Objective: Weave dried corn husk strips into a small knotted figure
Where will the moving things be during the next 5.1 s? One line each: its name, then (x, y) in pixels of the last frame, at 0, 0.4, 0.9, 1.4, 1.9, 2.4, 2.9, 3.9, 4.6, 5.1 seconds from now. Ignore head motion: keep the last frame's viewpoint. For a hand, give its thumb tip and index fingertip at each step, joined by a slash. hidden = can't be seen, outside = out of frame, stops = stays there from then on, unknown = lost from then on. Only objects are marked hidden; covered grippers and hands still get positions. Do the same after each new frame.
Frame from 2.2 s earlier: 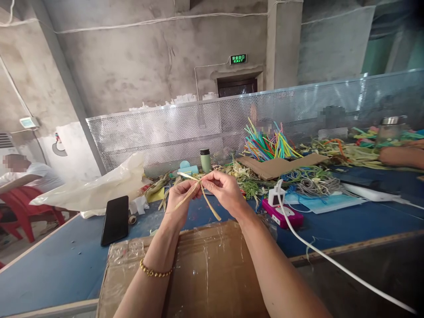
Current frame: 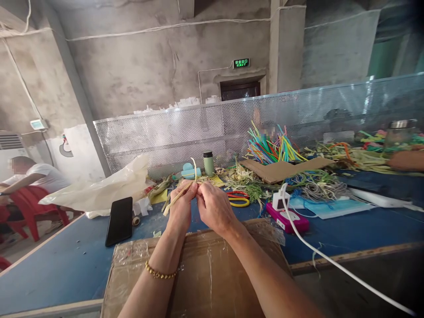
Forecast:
knotted corn husk strips: (196, 182) (197, 182) (203, 181) (201, 182) (201, 183) (206, 184) (205, 184) (206, 182) (206, 184) (201, 185)
left hand: (198, 184)/(200, 192) (201, 183)/(205, 186) (206, 185)/(208, 194) (203, 184)/(204, 192) (204, 184)/(204, 193) (210, 187)/(211, 193) (207, 186)/(207, 193) (208, 186)/(212, 190) (210, 189)/(213, 193) (204, 187)/(205, 186)
right hand: (199, 192)/(197, 198) (214, 178)/(211, 185) (205, 184)/(199, 186) (207, 186)/(203, 188) (210, 184)/(205, 186) (207, 182)/(209, 188) (207, 183)/(208, 190) (209, 181)/(210, 189) (207, 181)/(210, 187) (206, 184)/(207, 191)

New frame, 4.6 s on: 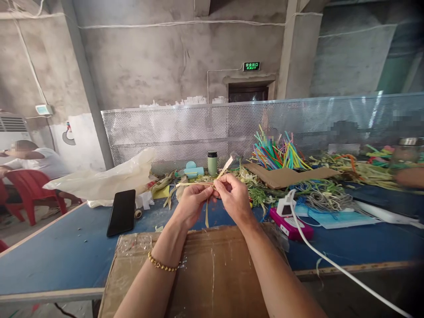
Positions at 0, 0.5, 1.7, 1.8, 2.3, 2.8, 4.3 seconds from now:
left hand: (219, 188)/(220, 193) (211, 187)/(212, 185) (214, 189)/(214, 188) (215, 190)/(214, 190) (211, 185)/(211, 188) (210, 184)/(212, 190) (215, 186)/(212, 196)
right hand: (215, 180)/(217, 187) (213, 183)/(213, 190) (217, 180)/(214, 185) (218, 180)/(215, 184) (214, 186)/(209, 184) (211, 183)/(208, 187) (213, 184)/(215, 192)

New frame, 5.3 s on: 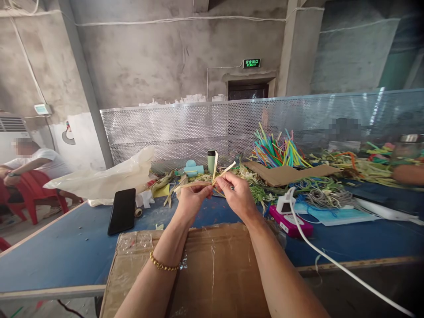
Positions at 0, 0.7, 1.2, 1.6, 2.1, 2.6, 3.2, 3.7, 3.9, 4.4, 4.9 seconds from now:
knotted corn husk strips: (213, 184) (215, 184) (210, 184) (214, 187) (216, 196) (218, 188) (217, 189) (217, 188) (215, 188) (217, 188) (212, 186)
left hand: (216, 187)/(215, 189) (217, 190)/(216, 191) (211, 187)/(212, 190) (215, 190)/(214, 196) (216, 199)/(213, 206) (222, 194)/(220, 204) (222, 194)/(220, 192) (221, 192)/(218, 192) (220, 192)/(215, 194) (223, 197)/(219, 193) (217, 192)/(212, 190)
right hand: (217, 178)/(218, 188) (215, 181)/(217, 186) (212, 184)/(212, 190) (230, 178)/(221, 175) (211, 187)/(209, 192) (218, 181)/(218, 182) (220, 180)/(221, 181) (218, 183)/(218, 182) (217, 183)/(217, 184) (219, 182)/(220, 182) (215, 185)/(213, 189)

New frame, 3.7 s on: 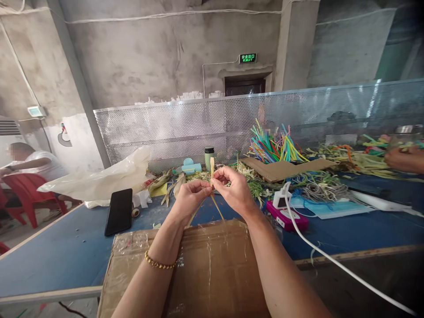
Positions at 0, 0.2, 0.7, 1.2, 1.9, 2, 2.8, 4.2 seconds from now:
left hand: (216, 189)/(214, 190) (215, 189)/(211, 192) (218, 194)/(215, 190) (212, 189)/(208, 188) (210, 187)/(205, 188) (209, 187)/(205, 188) (205, 185)/(205, 185) (211, 183)/(205, 182)
right hand: (213, 180)/(213, 180) (212, 180)/(212, 181) (215, 179)/(216, 179) (210, 183)/(209, 187) (212, 181)/(205, 185) (213, 181)/(206, 186) (208, 183)/(203, 189) (217, 183)/(210, 185)

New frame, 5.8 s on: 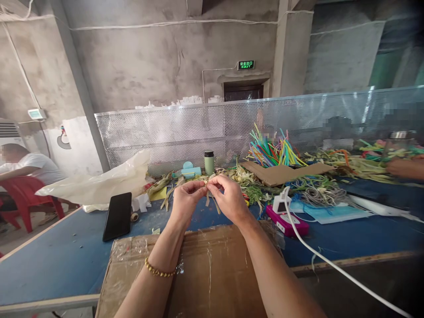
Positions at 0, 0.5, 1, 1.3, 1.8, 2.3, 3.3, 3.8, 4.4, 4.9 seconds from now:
knotted corn husk strips: (206, 184) (207, 184) (197, 186) (196, 186) (195, 187) (192, 195) (203, 187) (206, 186) (209, 186) (203, 187)
left hand: (211, 188)/(207, 186) (211, 187)/(208, 186) (200, 183)/(196, 182) (198, 182)/(193, 181) (196, 183)/(191, 181) (197, 184)/(192, 184) (201, 187)/(195, 186) (208, 188)/(203, 189) (212, 190)/(207, 189) (205, 187)/(201, 186)
right hand: (210, 185)/(208, 189) (210, 186)/(208, 188) (208, 184)/(206, 190) (199, 198)/(199, 201) (199, 200)/(195, 198) (194, 195)/(190, 199) (209, 184)/(210, 184) (209, 185)/(212, 185) (211, 185)/(214, 183) (204, 188)/(207, 192)

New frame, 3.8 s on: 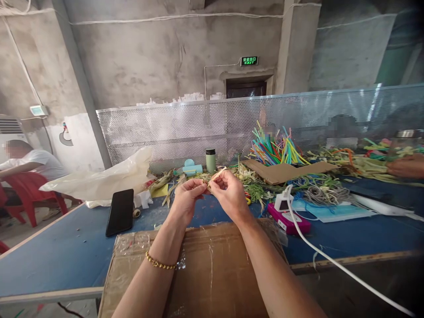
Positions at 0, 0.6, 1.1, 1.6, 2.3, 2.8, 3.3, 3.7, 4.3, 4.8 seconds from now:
left hand: (210, 185)/(205, 186) (214, 187)/(209, 186) (207, 184)/(203, 183) (208, 185)/(203, 182) (205, 182)/(200, 179) (204, 183)/(199, 179) (204, 184)/(201, 184) (204, 184)/(199, 183) (205, 186)/(203, 180) (209, 185)/(206, 184)
right hand: (211, 183)/(214, 183) (213, 182)/(216, 181) (206, 186)/(209, 189) (204, 191)/(205, 199) (210, 189)/(211, 197) (208, 186)/(211, 196) (205, 188)/(200, 189) (206, 188)/(203, 195) (209, 185)/(208, 192) (209, 186)/(210, 189)

